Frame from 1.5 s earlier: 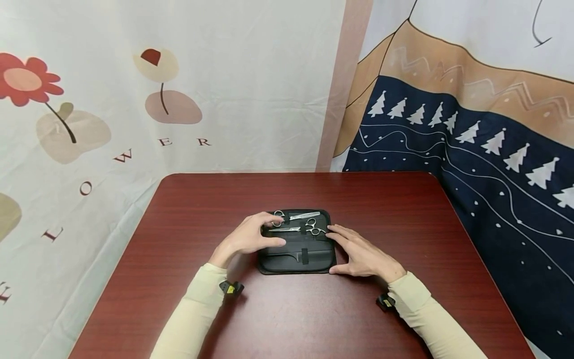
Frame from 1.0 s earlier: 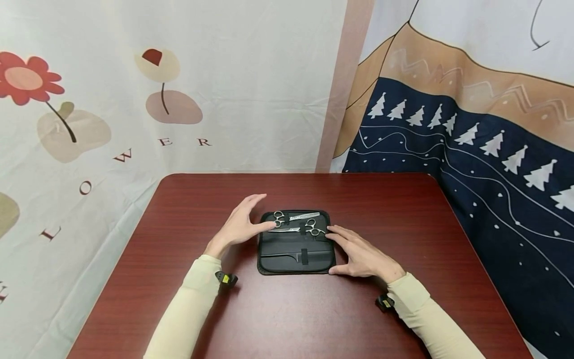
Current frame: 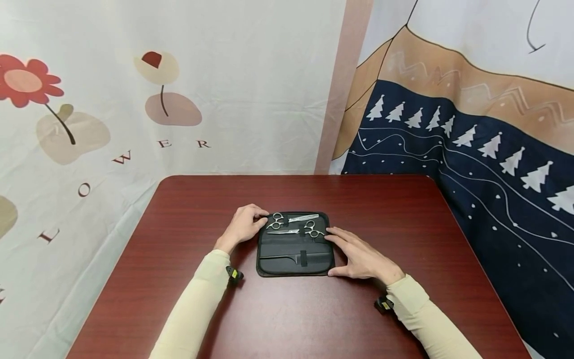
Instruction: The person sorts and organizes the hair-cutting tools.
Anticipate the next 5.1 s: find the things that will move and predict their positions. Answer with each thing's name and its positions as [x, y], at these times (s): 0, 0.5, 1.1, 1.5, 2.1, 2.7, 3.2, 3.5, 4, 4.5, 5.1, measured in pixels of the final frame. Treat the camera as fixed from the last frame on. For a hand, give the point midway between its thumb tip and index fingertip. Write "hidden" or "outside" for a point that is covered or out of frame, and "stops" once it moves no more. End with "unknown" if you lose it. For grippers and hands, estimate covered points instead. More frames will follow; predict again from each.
black zippered scissors case: [295, 243] [296, 244] [295, 244] [295, 243] [294, 244] [294, 248] [294, 253] [294, 257] stops
left hand: [259, 217] [257, 218] [257, 214] [254, 214] [252, 218] [252, 226] [252, 236] [251, 245] [251, 258] [252, 270] [253, 272]

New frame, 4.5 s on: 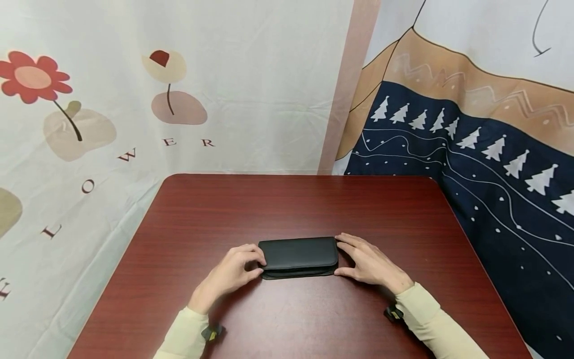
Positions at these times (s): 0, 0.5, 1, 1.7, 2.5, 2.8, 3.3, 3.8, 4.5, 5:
left hand: [255, 269] [256, 271] [266, 254] [272, 257] stops

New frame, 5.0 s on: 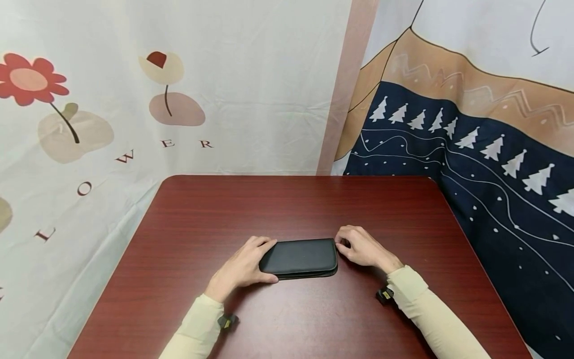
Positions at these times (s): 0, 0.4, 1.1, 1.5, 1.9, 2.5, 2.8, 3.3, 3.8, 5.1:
right hand: [330, 247] [334, 251] [338, 261] [335, 273] [328, 280] [320, 286] [313, 287] [299, 287] [293, 290] [308, 261]

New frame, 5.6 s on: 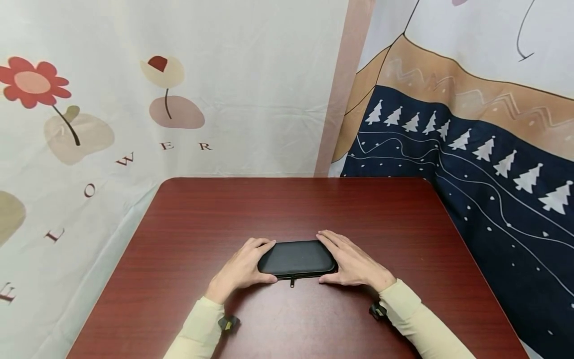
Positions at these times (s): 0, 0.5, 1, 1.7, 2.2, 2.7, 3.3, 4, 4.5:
left hand: [268, 261] [267, 261] [268, 262] [285, 272] [282, 290] [280, 289] [278, 286] [276, 286] [265, 287]

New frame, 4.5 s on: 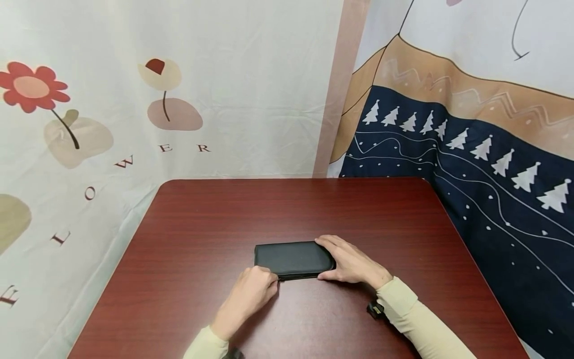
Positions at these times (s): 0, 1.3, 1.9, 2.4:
left hand: [264, 286] [236, 276] [234, 261] unknown

